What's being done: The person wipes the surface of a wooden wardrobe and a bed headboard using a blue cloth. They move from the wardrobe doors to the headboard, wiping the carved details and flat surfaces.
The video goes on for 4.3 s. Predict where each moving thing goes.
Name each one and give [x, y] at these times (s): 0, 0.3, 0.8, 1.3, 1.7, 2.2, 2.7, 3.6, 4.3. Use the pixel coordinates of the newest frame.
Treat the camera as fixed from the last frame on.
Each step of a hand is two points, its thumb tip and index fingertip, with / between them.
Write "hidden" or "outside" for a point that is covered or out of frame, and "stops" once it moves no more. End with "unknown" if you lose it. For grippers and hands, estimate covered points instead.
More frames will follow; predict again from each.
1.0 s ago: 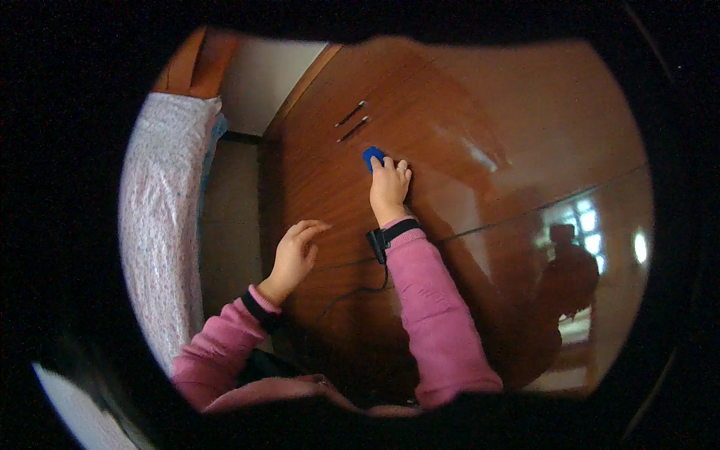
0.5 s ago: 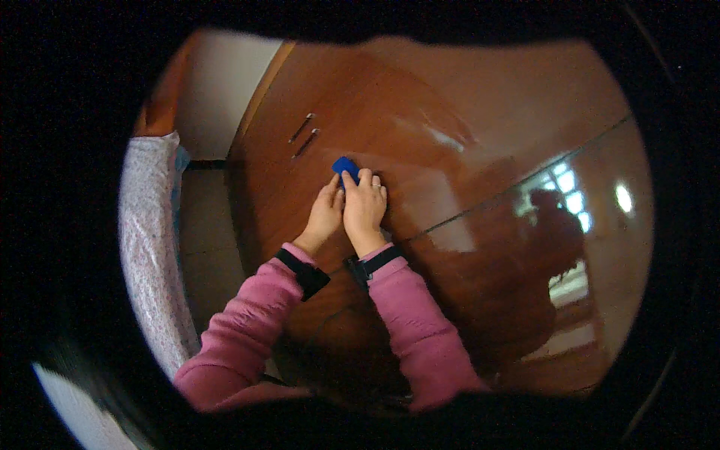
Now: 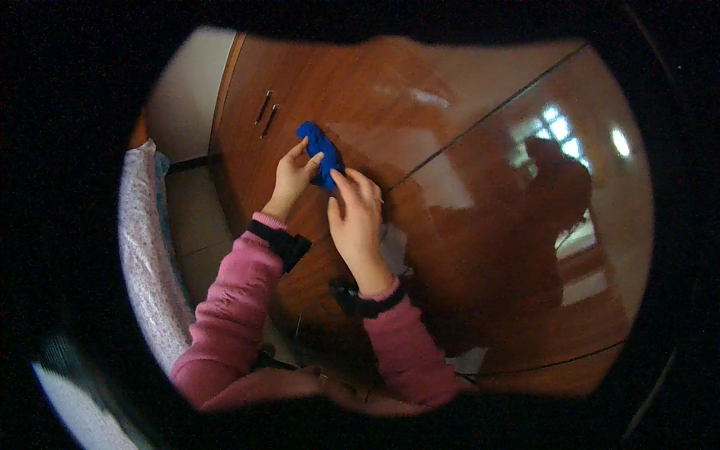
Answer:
blue cloth: [321, 154] [323, 145] [356, 147] [393, 145] [404, 147] [361, 77] [323, 68] [366, 25] [423, 51]
left hand: [321, 156]/[307, 140] [328, 141]/[310, 123] [357, 162]/[354, 128] [387, 164]/[397, 131] [388, 160]/[405, 132] [357, 84]/[359, 61] [324, 69]/[316, 53] [367, 31]/[366, 12] [404, 61]/[422, 44]
right hand: [334, 200]/[336, 171] [377, 229]/[378, 207] [382, 232]/[385, 209] [378, 234]/[383, 214] [374, 215]/[378, 194] [372, 140]/[374, 120] [355, 115]/[354, 95] [371, 88]/[372, 70] [400, 93]/[400, 77]

